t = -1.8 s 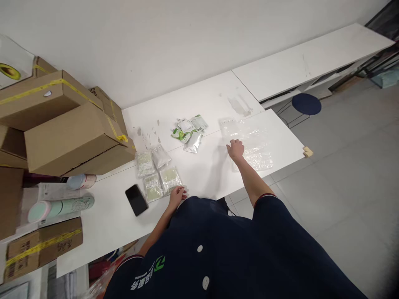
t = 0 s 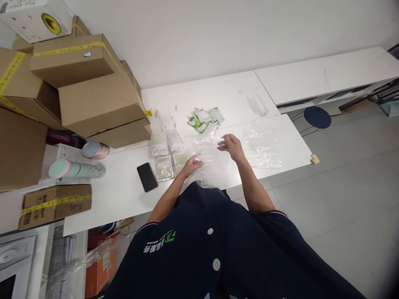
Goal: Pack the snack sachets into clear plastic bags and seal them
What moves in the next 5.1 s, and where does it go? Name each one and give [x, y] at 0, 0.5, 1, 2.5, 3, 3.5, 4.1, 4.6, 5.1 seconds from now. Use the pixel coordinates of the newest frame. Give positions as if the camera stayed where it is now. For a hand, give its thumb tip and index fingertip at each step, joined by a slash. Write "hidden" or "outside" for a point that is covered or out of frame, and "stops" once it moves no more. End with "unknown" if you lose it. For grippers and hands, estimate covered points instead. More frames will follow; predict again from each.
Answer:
clear plastic bag: [209, 158] [205, 181] hidden [209, 150] [214, 152] [214, 154] stops
silver snack sachet: [212, 133] [208, 133] [238, 131] [210, 161] [218, 174] [212, 170] stops
left hand: [203, 164]/[201, 156] [195, 176]/[198, 173] unknown
right hand: [224, 136]/[222, 140] [211, 135]/[214, 138] [234, 137]/[238, 142] [215, 161]/[219, 159] [222, 169]/[226, 169] [219, 168]/[223, 170] [212, 178]/[210, 168] [208, 184]/[209, 169] [212, 178]/[210, 173]

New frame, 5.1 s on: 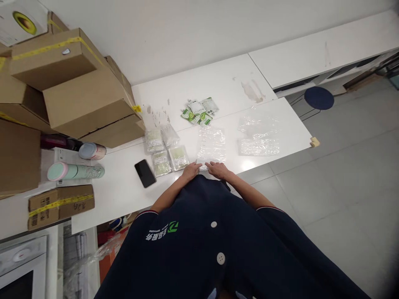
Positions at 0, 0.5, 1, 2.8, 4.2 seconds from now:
clear plastic bag: [211, 147] [206, 146] [203, 144] [206, 152] [198, 166]
silver snack sachet: [207, 164] [206, 156] [203, 155] [205, 154] [198, 166]
left hand: [199, 170]/[203, 165] [196, 151]/[196, 157] [196, 154]/[195, 155] [201, 160]/[201, 165] [195, 160]/[196, 158]
right hand: [209, 169]/[206, 164] [210, 150]/[211, 150] [214, 159]/[207, 152] [210, 150]/[211, 153] [205, 159]/[204, 156]

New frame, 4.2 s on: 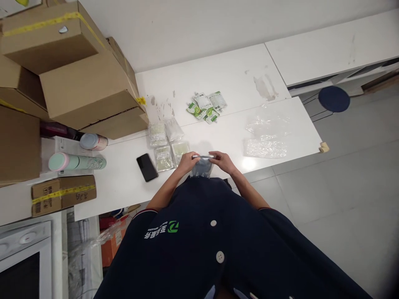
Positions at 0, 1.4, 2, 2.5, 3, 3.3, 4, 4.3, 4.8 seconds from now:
clear plastic bag: [201, 165] [187, 123] stops
silver snack sachet: [201, 165] [187, 123] stops
clear plastic bag: [266, 128] [266, 128] [266, 128] [269, 116] [216, 141] [218, 149] [211, 152] [211, 150] [211, 155]
green and white snack sachet: hidden hidden hidden hidden hidden [211, 114] [211, 113] [218, 103] [229, 148]
left hand: [199, 159]/[200, 157] [190, 166]/[190, 161] [193, 167]/[194, 164] [196, 158]/[198, 155] [196, 144]/[194, 147] [200, 156]/[201, 156] [196, 169]/[197, 170] [197, 168]/[198, 169] [200, 164]/[198, 160]
right hand: [210, 159]/[208, 156] [185, 129]/[188, 130] [257, 130]/[269, 127] [277, 122]/[273, 125] [232, 133]/[229, 137] [246, 131]/[241, 134] [216, 114]/[217, 117] [227, 104]/[225, 107] [241, 145]/[242, 149]

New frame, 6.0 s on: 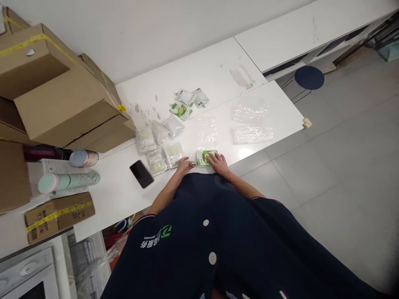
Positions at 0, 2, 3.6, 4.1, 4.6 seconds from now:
clear plastic bag: [204, 141] [206, 147] [205, 139] [205, 144] [200, 151]
green and white snack sachet: [206, 158] [207, 145] [205, 138] [205, 145] [200, 152]
left hand: [193, 162]/[189, 158] [197, 144]/[198, 142] [194, 143]/[194, 140] [199, 143]/[197, 145] [194, 144]/[194, 147]
right hand: [213, 164]/[207, 157] [214, 148]/[213, 149] [212, 140]/[215, 142] [202, 139]/[205, 136] [203, 140]/[203, 146]

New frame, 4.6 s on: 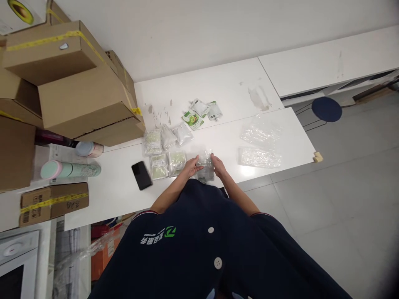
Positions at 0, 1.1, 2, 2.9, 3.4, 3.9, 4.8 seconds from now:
clear plastic bag: [205, 166] [197, 165] [192, 165] [188, 153] [191, 155] stops
green and white snack sachet: [205, 168] [197, 166] [192, 165] [188, 153] [191, 155] stops
clear plastic bag: [260, 157] [260, 157] [260, 157] [261, 156] [211, 152] [218, 156] [211, 157]
green and white snack sachet: [193, 120] [193, 120] [193, 120] [193, 120] [193, 120] [193, 120] [199, 113]
left hand: [200, 156]/[199, 159] [193, 158]/[191, 160] [195, 156]/[194, 155] [198, 162]/[202, 160] [205, 140]/[212, 147] [203, 154]/[203, 156] [203, 163]/[203, 167]
right hand: [210, 155]/[208, 160] [198, 157]/[201, 154] [199, 162]/[204, 162] [242, 157]/[248, 156] [228, 155]/[226, 154] [255, 148]/[250, 150] [200, 121]/[199, 120]

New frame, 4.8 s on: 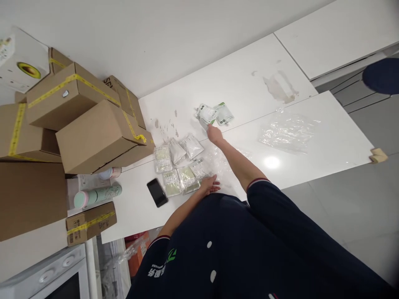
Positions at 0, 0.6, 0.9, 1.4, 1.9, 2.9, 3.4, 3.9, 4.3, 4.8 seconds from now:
clear plastic bag: [226, 170] [238, 148] [237, 152] [232, 155] [229, 154] [222, 148] [222, 148] [223, 158] [231, 155] [231, 162]
green and white snack sachet: [206, 121] [326, 159] [240, 168] [222, 170] [218, 168] [219, 157] [220, 156] [223, 158] [222, 155] [228, 164]
left hand: [217, 176]/[218, 180] [233, 156]/[235, 155] [226, 176]/[228, 177] [224, 180]/[225, 180] [224, 181]/[224, 183] [210, 156]/[210, 157] [217, 162]/[213, 155] [215, 158]/[212, 155] [216, 153]/[213, 148] [220, 167]/[217, 161]
right hand: [209, 131]/[208, 129] [330, 177]/[325, 167] [252, 169]/[249, 166] [230, 167]/[228, 166] [226, 181]/[221, 167] [234, 157]/[227, 151] [232, 163]/[222, 155] [231, 154]/[228, 152] [229, 167]/[226, 158] [250, 160]/[250, 162]

